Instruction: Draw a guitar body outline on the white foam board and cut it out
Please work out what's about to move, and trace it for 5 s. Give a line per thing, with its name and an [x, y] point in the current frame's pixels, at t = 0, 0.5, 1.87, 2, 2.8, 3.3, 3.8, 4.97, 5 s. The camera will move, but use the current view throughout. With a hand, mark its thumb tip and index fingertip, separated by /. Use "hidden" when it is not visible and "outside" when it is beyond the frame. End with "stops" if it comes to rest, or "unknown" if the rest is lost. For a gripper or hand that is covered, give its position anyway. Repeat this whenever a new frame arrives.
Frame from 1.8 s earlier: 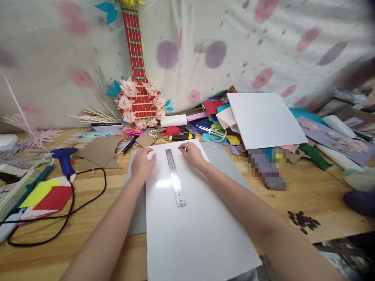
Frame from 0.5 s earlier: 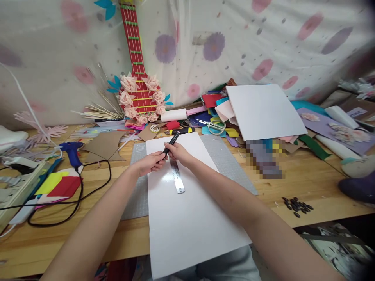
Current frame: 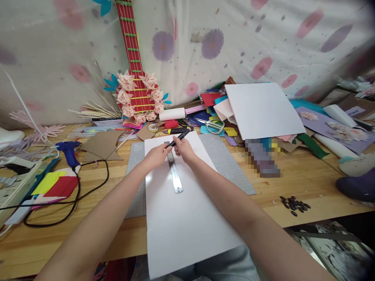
black marker: [180, 137] [199, 134] [197, 147] [197, 147] [197, 147] [226, 143] [197, 147] stops
black marker cap: [169, 146] hidden [125, 145] stops
left hand: [171, 149]/[167, 154] [133, 148]/[138, 144] [177, 159]/[171, 145] [177, 160]/[171, 145] [176, 160]/[170, 145] [176, 161]/[170, 146] [176, 161]/[169, 146] stops
right hand: [177, 132]/[180, 140] [196, 127]/[200, 136] [195, 151]/[191, 143] [195, 152]/[191, 143] [194, 150]/[192, 143] [223, 136]/[222, 136] [194, 149]/[192, 143] stops

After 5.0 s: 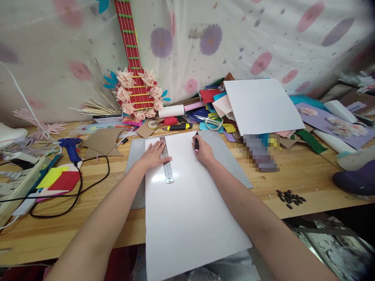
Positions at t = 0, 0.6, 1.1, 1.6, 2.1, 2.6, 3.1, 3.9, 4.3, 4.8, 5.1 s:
black marker: [196, 144] [196, 143] [196, 143] [196, 143] [197, 144] [196, 143] [197, 143] [175, 134] [174, 135] [173, 138] [173, 141]
left hand: [172, 158]/[165, 143] [169, 170]/[166, 143] stops
right hand: [193, 144]/[192, 139] [193, 144]/[192, 139] [193, 144]/[192, 139] [193, 144]/[192, 139] [193, 143]/[192, 138] [193, 144]/[192, 139] [193, 143]/[192, 138] [170, 133]/[170, 134] [168, 135]/[168, 134] [167, 137]/[167, 135] [169, 142]/[167, 140]

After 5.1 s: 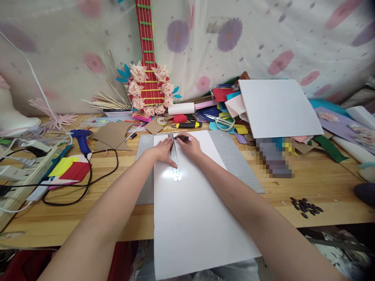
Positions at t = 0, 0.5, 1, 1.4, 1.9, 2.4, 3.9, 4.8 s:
black marker: [183, 138] [184, 136] [182, 136] [181, 134] [187, 141] [190, 147] [191, 147] [190, 154]
right hand: [178, 139]/[176, 137] [179, 136]/[178, 135] [177, 137]/[176, 135] [177, 135]/[176, 133] [181, 142]/[180, 143] [184, 147]/[183, 149] [186, 149]/[187, 152] [184, 158]/[184, 161]

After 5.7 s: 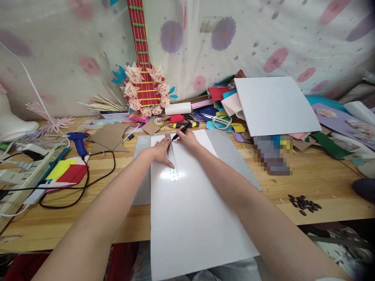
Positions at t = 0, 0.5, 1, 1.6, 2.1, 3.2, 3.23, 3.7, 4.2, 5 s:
long white foam board: [192, 193] [192, 193] [192, 193] [192, 193] [192, 193] [192, 193] [192, 193] [192, 193] [192, 193] [186, 186]
steel ruler: [171, 156] [171, 156] [171, 156] [171, 157] [166, 158] [150, 157] [149, 158] [168, 130] [201, 151] [192, 147]
black marker: [182, 131] [179, 131] [186, 147] [211, 140] [210, 139] [212, 140] [212, 140] [216, 140] [209, 141] [197, 149]
left hand: [173, 169]/[171, 140] [175, 168]/[172, 139] [174, 169]/[172, 140] [173, 168]/[172, 138] [163, 169]/[161, 141] [154, 156]/[149, 146] [154, 156]/[148, 146] [156, 137]/[163, 135] [198, 146]/[198, 149] [196, 159]/[198, 150]
right hand: [177, 131]/[178, 133] [174, 131]/[174, 132] [179, 150]/[181, 151] [206, 137]/[204, 139] [205, 137]/[204, 137] [209, 137]/[206, 137] [209, 137]/[206, 137] [211, 134]/[210, 130] [200, 149]/[202, 135] [197, 153]/[190, 144]

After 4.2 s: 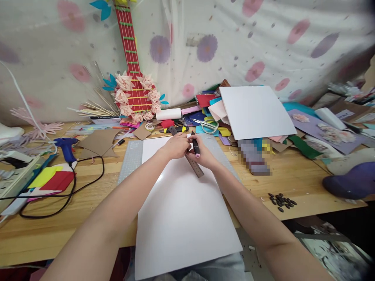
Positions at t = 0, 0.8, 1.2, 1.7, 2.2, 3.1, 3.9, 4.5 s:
long white foam board: [180, 197] [175, 190] [172, 184] [173, 187] [173, 187] [171, 185] [146, 185] [156, 168]
steel ruler: [189, 155] [181, 152] [179, 149] [176, 152] [173, 153] [172, 152] [166, 164] [173, 162]
black marker: [195, 145] [186, 153] [184, 151] [179, 149] [176, 146] [179, 142] [184, 148] [195, 151]
left hand: [186, 150]/[187, 153] [185, 163]/[186, 154] [180, 160]/[183, 152] [178, 165]/[180, 160] [164, 153]/[169, 148] [176, 160]/[163, 149] [165, 155]/[158, 146] [174, 149]/[175, 138]
right hand: [188, 153]/[189, 140] [186, 157]/[180, 148] [183, 153]/[179, 146] [181, 158]/[173, 147] [174, 151]/[171, 143] [176, 144]/[176, 137] [181, 151]/[180, 146] [190, 154]/[189, 148]

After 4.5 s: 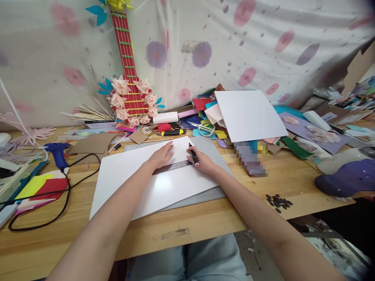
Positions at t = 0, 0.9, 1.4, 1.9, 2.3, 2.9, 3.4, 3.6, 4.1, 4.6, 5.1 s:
long white foam board: [154, 173] [153, 171] [149, 171] [148, 172] [149, 171] [148, 166] stops
black marker: [193, 155] [207, 153] [202, 150] [201, 154] [202, 154] [198, 152] [198, 153] [206, 153] [209, 152] [203, 155] [202, 155]
left hand: [172, 153]/[172, 142] [178, 174]/[185, 169] [176, 171]/[178, 164] [174, 171]/[180, 169] [176, 172]/[179, 170] [175, 165]/[175, 161] [173, 171]/[175, 165] stops
right hand: [188, 157]/[187, 152] [201, 157]/[201, 149] [197, 153]/[195, 146] [195, 159]/[198, 150] [196, 158]/[198, 151] [194, 155]/[193, 149] [194, 155]/[194, 149] [199, 151]/[200, 148] [203, 151]/[204, 148] [202, 157]/[199, 152] [200, 159]/[199, 153]

